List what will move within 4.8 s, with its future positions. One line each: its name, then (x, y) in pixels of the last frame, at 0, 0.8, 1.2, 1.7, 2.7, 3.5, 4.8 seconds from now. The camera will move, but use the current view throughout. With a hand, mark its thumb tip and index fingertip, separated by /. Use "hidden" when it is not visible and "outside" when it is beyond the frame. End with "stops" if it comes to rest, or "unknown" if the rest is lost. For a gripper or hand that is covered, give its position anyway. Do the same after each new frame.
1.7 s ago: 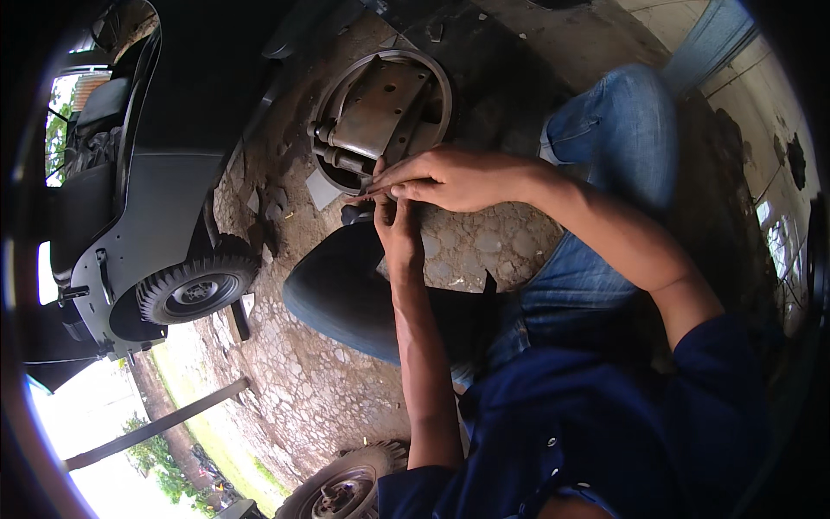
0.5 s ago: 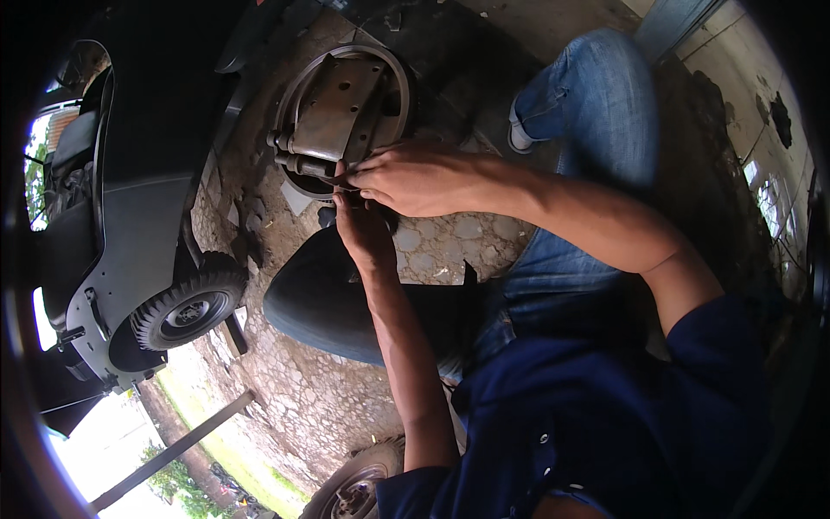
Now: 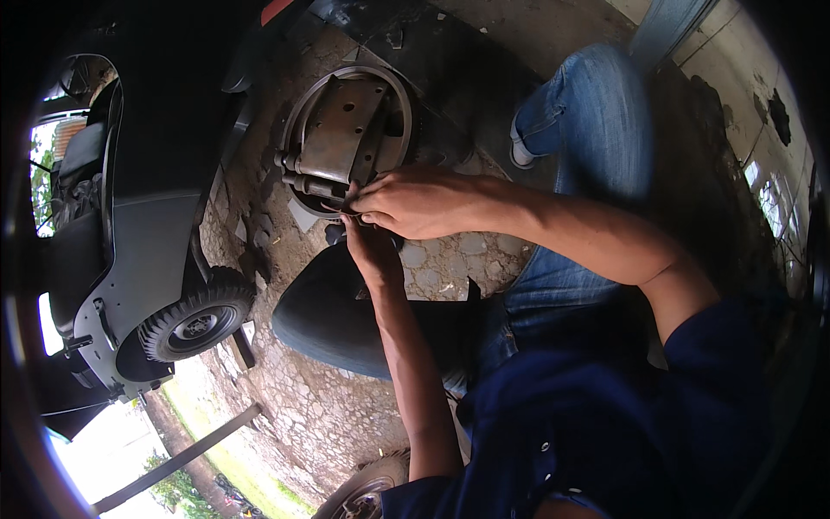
folded piece of red sandpaper: (351, 204) (341, 215) (336, 214) (355, 192) (346, 215) (354, 205) (355, 203)
left hand: (340, 217)/(353, 187) (357, 212)/(356, 187) (365, 209)/(357, 187) (373, 206)/(361, 184) (386, 202)/(366, 185) (390, 195)/(378, 180) (397, 195)/(383, 176)
right hand: (371, 217)/(362, 212) (371, 213)/(348, 210) (370, 213)/(347, 211) (373, 205)/(351, 200) (381, 205)/(359, 201) (383, 201)/(363, 196) (387, 195)/(369, 192)

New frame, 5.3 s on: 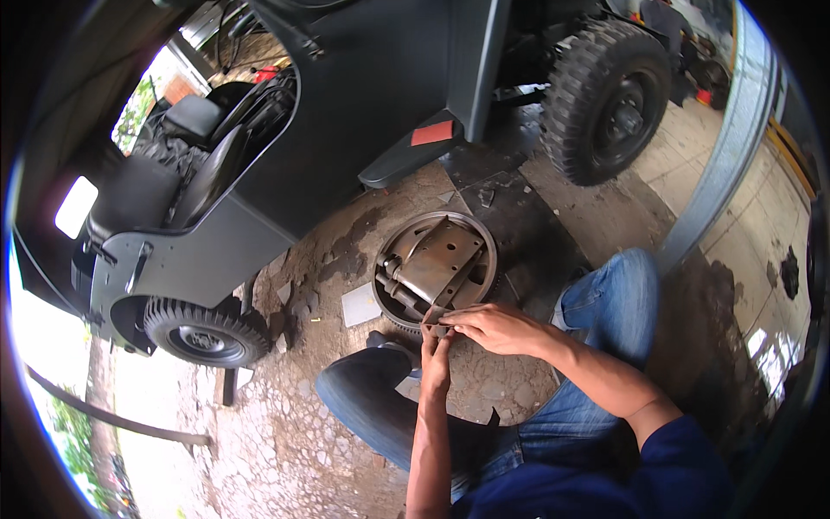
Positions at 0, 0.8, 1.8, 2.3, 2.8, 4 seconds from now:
left hand: (452, 332)/(441, 309) (447, 328)/(438, 307) (448, 329)/(440, 309) (445, 327)/(436, 308) (450, 329)/(441, 310) (437, 324)/(440, 310)

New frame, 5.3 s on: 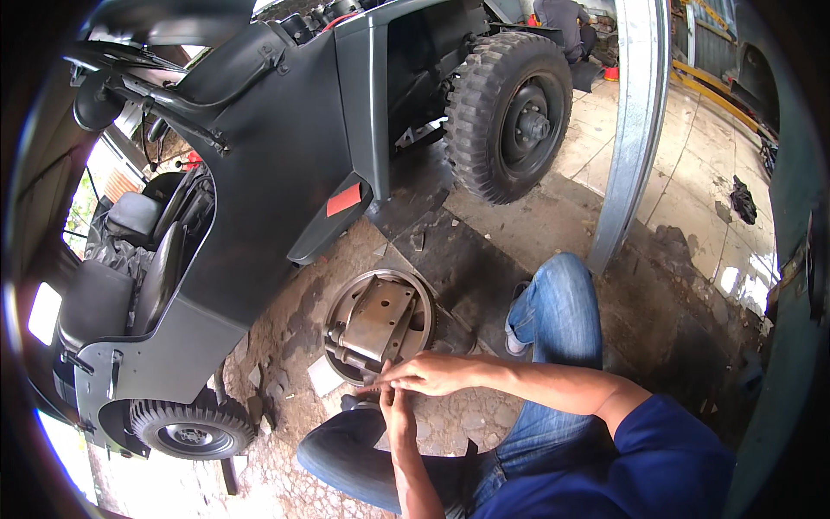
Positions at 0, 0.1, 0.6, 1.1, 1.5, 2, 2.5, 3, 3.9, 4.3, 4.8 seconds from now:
folded piece of red sandpaper: (367, 388) (387, 361) (386, 376) (383, 373) (391, 365) (392, 367) (395, 374) (393, 382) (402, 370) (395, 368) (398, 363)
left hand: (399, 379)/(393, 364) (398, 378)/(393, 365) (407, 380)/(399, 368) (402, 380)/(395, 367) (405, 379)/(404, 370) (405, 378)/(408, 373) (416, 382)/(417, 378) (413, 385)/(411, 373) (418, 388)/(419, 381) (418, 382)/(418, 372) (415, 379)/(422, 379)
right hand: (400, 379)/(380, 375) (402, 376)/(385, 372) (403, 380)/(388, 376) (402, 382)/(388, 378) (406, 377)/(394, 372) (407, 379)/(397, 375) (407, 384)/(397, 379) (404, 388)/(393, 388) (407, 389)/(399, 385) (407, 382)/(397, 378) (412, 376)/(402, 374)

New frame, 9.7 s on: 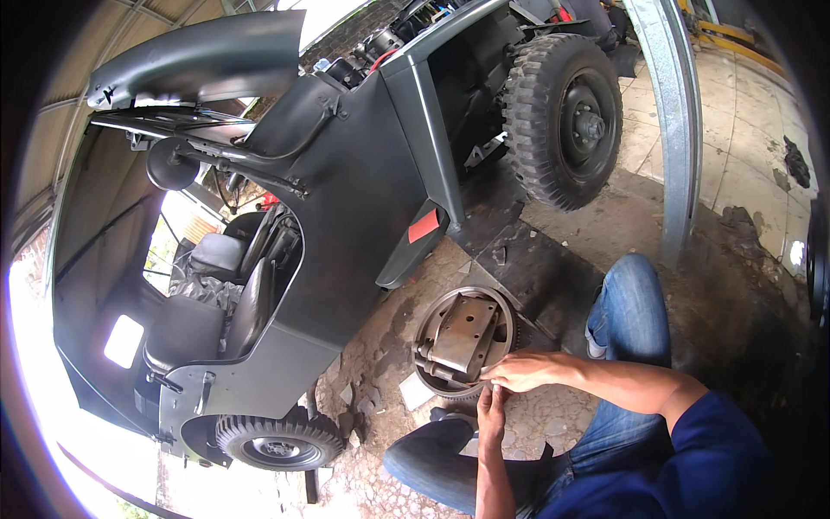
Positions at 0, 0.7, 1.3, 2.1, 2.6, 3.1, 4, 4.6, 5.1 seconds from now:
folded piece of red sandpaper: (486, 374) (479, 376) (473, 381) (473, 377) (454, 363) (473, 357) (478, 376) (480, 376) (471, 386)
small dark cylindrical bushing: hidden hidden hidden (491, 380) (463, 373) (479, 368) (493, 384) hidden hidden
left hand: (494, 384)/(505, 383) (493, 385)/(502, 379) (483, 387)/(499, 384) (493, 379)/(500, 375) (472, 377)/(468, 374) (485, 374)/(483, 373) (499, 386)/(493, 379) (503, 389)/(503, 382) (485, 394)/(484, 387)
right hand: (496, 380)/(484, 377) (495, 378)/(482, 377) (490, 381)/(479, 379) (492, 375)/(480, 370) (469, 370)/(459, 361) (482, 364)/(476, 356) (488, 380)/(476, 371) (489, 380)/(482, 376) (484, 390)/(475, 384)

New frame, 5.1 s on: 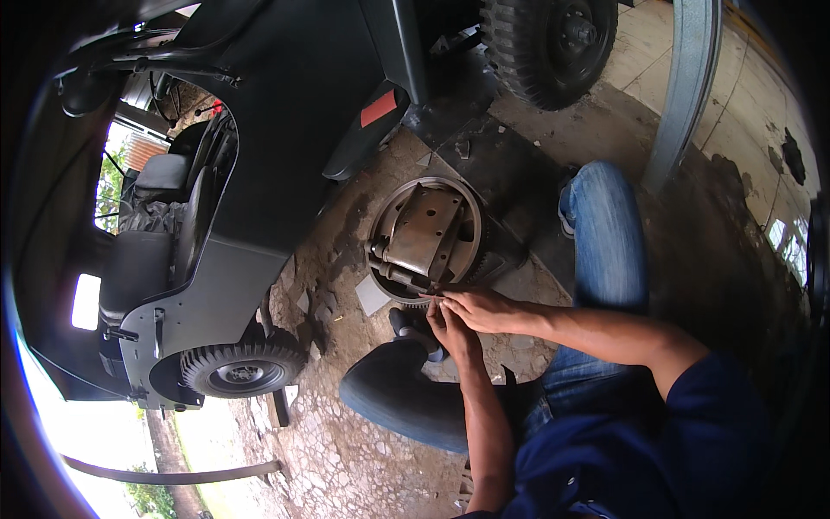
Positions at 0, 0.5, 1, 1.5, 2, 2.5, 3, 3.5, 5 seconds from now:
folded piece of red sandpaper: (432, 296) (433, 286) (429, 294) (428, 289) (434, 285) (436, 268) (437, 274) (437, 284) (440, 291)
small dark cylindrical bushing: hidden hidden hidden (443, 301) (447, 297) (454, 294) (458, 303) (460, 306) (452, 309)
right hand: (447, 302)/(437, 293) (448, 297)/(438, 288) (443, 303)/(437, 297) (444, 295)/(433, 289) (447, 288)/(430, 281) (452, 277)/(447, 271) (454, 284)/(450, 278) (453, 291)/(450, 286) (456, 295)/(451, 289)

